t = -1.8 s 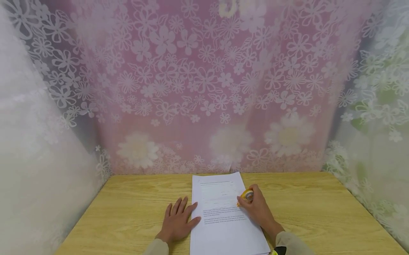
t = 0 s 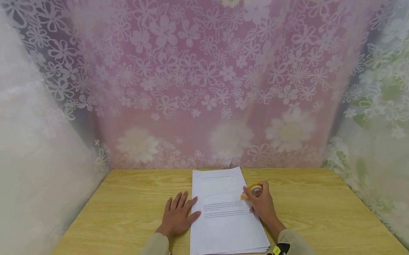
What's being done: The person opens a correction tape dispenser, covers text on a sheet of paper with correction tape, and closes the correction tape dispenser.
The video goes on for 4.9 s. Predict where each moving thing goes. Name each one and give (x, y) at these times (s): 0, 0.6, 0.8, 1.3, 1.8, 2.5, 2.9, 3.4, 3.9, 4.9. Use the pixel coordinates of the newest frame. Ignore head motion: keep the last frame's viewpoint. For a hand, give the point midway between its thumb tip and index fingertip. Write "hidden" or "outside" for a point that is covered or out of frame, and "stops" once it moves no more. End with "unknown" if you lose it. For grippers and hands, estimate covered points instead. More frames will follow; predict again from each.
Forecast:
yellow correction tape dispenser: (254, 190) (248, 185) (240, 185) (227, 192) (223, 192) (221, 192) (225, 192) (229, 192) (232, 191) (247, 188)
right hand: (254, 185) (247, 181) (239, 181) (227, 188) (223, 189) (223, 189) (226, 189) (230, 189) (233, 189) (248, 184)

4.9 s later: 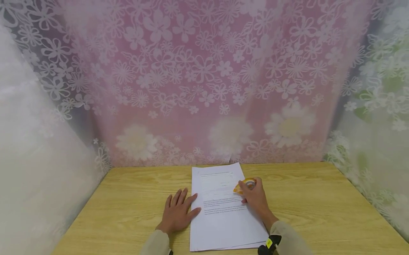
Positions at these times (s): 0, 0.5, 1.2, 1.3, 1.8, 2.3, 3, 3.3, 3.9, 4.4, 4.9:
yellow correction tape dispenser: (247, 184) (244, 186) (240, 187) (240, 187) (239, 187) (242, 186) (247, 185) (251, 185) (251, 182) (241, 187) (240, 187)
right hand: (247, 180) (243, 183) (240, 184) (240, 184) (239, 183) (242, 183) (248, 183) (251, 183) (251, 178) (241, 183) (240, 183)

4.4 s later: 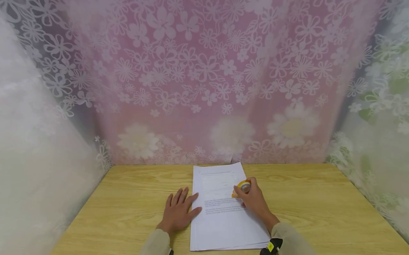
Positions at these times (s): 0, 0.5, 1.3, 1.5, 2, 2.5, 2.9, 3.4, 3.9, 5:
yellow correction tape dispenser: (243, 187) (241, 187) (243, 186) (244, 186) (248, 187) (252, 186) (239, 185) (218, 186) (214, 190) (213, 192)
right hand: (243, 184) (241, 184) (243, 184) (244, 184) (247, 183) (253, 180) (240, 180) (219, 183) (215, 187) (214, 189)

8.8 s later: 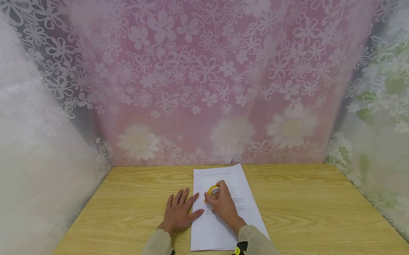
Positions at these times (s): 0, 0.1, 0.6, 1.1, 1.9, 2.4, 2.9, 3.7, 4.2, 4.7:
right hand: (214, 189) (213, 189) (215, 189) (216, 189) (219, 189) stops

